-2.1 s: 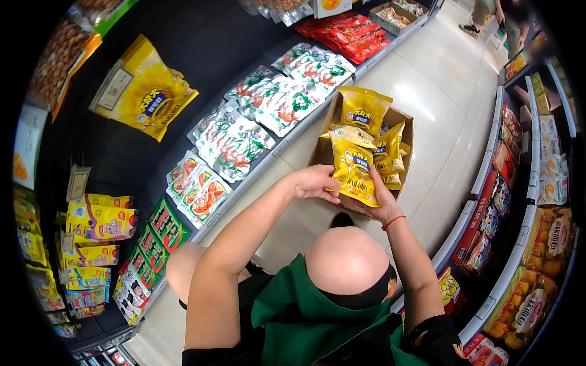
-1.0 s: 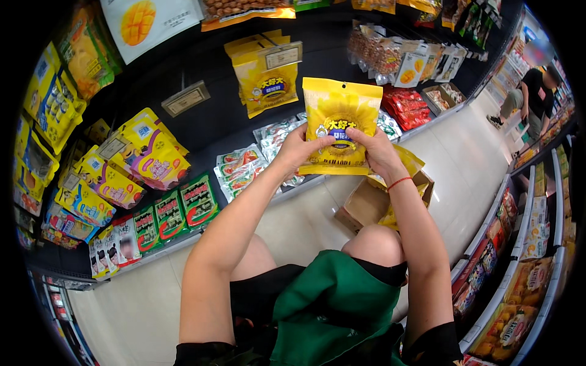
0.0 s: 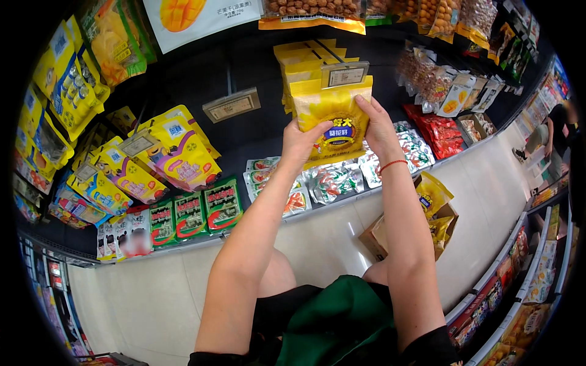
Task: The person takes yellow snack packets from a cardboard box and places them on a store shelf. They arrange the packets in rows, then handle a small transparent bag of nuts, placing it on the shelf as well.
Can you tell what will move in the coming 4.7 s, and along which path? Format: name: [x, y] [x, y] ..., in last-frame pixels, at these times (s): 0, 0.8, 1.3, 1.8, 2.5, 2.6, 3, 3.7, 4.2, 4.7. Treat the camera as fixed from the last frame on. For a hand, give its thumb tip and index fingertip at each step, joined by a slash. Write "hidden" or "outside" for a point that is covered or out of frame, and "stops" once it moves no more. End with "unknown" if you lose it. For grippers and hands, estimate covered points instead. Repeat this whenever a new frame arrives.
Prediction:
yellow sunflower seed packet: [332, 122] [336, 111] [340, 112] [342, 112] [339, 108] [338, 108] [332, 105] [325, 102] stops
left hand: [330, 124]/[323, 115] [313, 82]/[309, 74] [323, 87]/[320, 73] [328, 88]/[324, 73] [326, 75]/[326, 69] [324, 75]/[323, 70] [312, 74]/[307, 59] [306, 101]/[287, 92] [315, 103]/[301, 94] [314, 99]/[299, 92]
right hand: [360, 96]/[352, 93] [359, 83]/[354, 82] [363, 84]/[357, 81] [367, 84]/[362, 81] [364, 76]/[358, 76] [362, 76]/[356, 77] [355, 77]/[350, 78] [359, 80]/[350, 82] [354, 82]/[345, 80] [352, 79]/[344, 79]

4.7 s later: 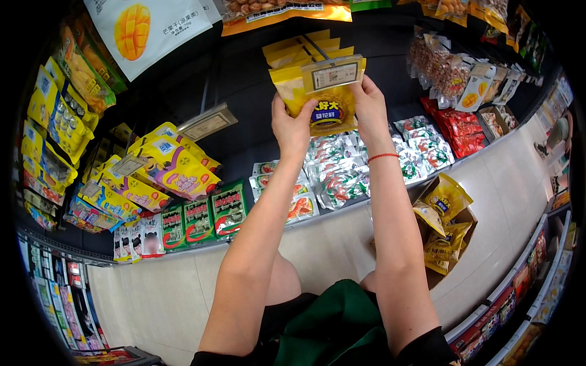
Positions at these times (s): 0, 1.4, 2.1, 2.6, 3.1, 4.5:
left hand: [311, 101]/[295, 94] [318, 128]/[308, 119] [313, 126]/[301, 118] [313, 128]/[303, 121] stops
right hand: [351, 76]/[343, 75] [360, 125]/[355, 117] [373, 131]/[369, 126] [364, 126]/[361, 123] [357, 130]/[353, 126] [364, 120]/[356, 116]

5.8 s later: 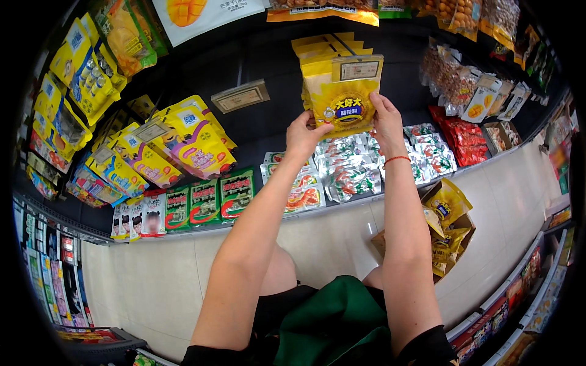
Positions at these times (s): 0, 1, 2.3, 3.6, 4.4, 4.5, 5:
yellow sunflower seed packet: [454, 240] hidden [448, 245] [460, 210] [340, 168] [324, 168] [274, 161]
left hand: [331, 127]/[322, 118] [360, 162]/[356, 165] [432, 260]/[433, 247] [450, 216]/[449, 198] [332, 161]/[329, 146] [315, 160]/[314, 150] [258, 137]/[262, 133]
right hand: [373, 94]/[367, 93] [407, 141]/[406, 140] [444, 255]/[446, 258] [470, 246]/[466, 235] [357, 166]/[358, 146] [341, 163]/[342, 145] [297, 146]/[299, 138]

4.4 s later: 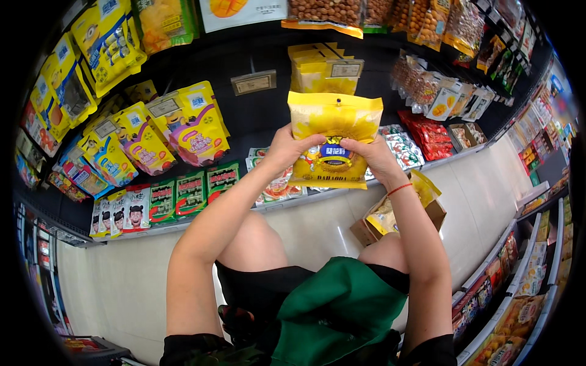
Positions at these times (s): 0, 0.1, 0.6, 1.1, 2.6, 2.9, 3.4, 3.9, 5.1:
yellow sunflower seed packet: [332, 141] [319, 142] [277, 139] [266, 125] [261, 113] [266, 112] [261, 111] [261, 110] [256, 83]
left hand: [323, 139]/[319, 130] [308, 140]/[306, 133] [259, 120]/[260, 119] [251, 106]/[250, 104] [247, 88]/[246, 82] [256, 89]/[252, 85] [252, 87]/[245, 84] [248, 89]/[243, 81] [253, 103]/[246, 97]
right hand: [344, 142]/[343, 129] [331, 140]/[330, 129] [292, 129]/[292, 125] [284, 110]/[282, 107] [283, 89]/[279, 90] [287, 86]/[283, 88] [284, 88]/[279, 89] [282, 89]/[278, 92] [269, 120]/[267, 98]

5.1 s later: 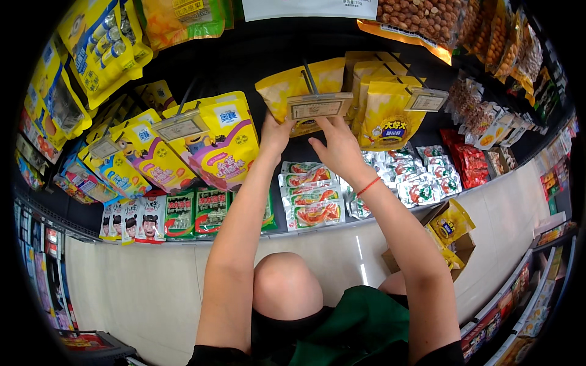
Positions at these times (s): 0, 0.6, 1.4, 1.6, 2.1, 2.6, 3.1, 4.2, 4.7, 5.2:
yellow sunflower seed packet: hidden hidden [436, 257] [436, 257] [424, 247] [421, 244] [436, 239] [446, 209] [377, 186] [350, 175]
left hand: [295, 115]/[286, 106] [290, 122]/[265, 129] [454, 231]/[430, 215] [455, 250]/[438, 237] [414, 258]/[412, 242] [407, 260]/[403, 245] [424, 253]/[429, 228] [424, 222]/[420, 196] [365, 203]/[358, 181] [336, 173]/[330, 167]
right hand: [316, 143]/[316, 115] [328, 153]/[330, 120] [450, 240]/[456, 219] [450, 257]/[455, 242] [416, 276]/[429, 259] [414, 265]/[417, 250] [443, 250]/[445, 240] [482, 200]/[479, 196] [427, 165]/[414, 158] [391, 140]/[380, 136]

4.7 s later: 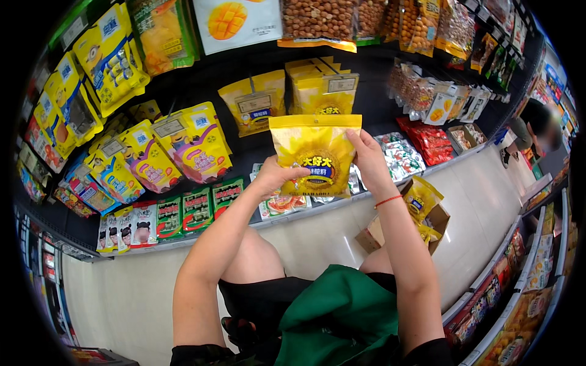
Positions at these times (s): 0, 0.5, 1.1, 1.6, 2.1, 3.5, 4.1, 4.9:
yellow sunflower seed packet: [315, 156] [295, 152] [269, 137] [266, 128] [268, 128] [266, 129] stops
left hand: [309, 172]/[305, 159] [284, 153]/[283, 153] [258, 140]/[256, 136] [245, 110]/[245, 105] [250, 109]/[250, 102] [252, 106]/[252, 101] [254, 112]/[254, 106] [259, 115]/[258, 108]
right hand: [351, 131]/[342, 130] [321, 120]/[314, 120] [286, 107]/[284, 106] [288, 97]/[287, 96] [286, 96]/[285, 96] [284, 100]/[282, 98] [287, 103]/[285, 103] [286, 106]/[283, 104]

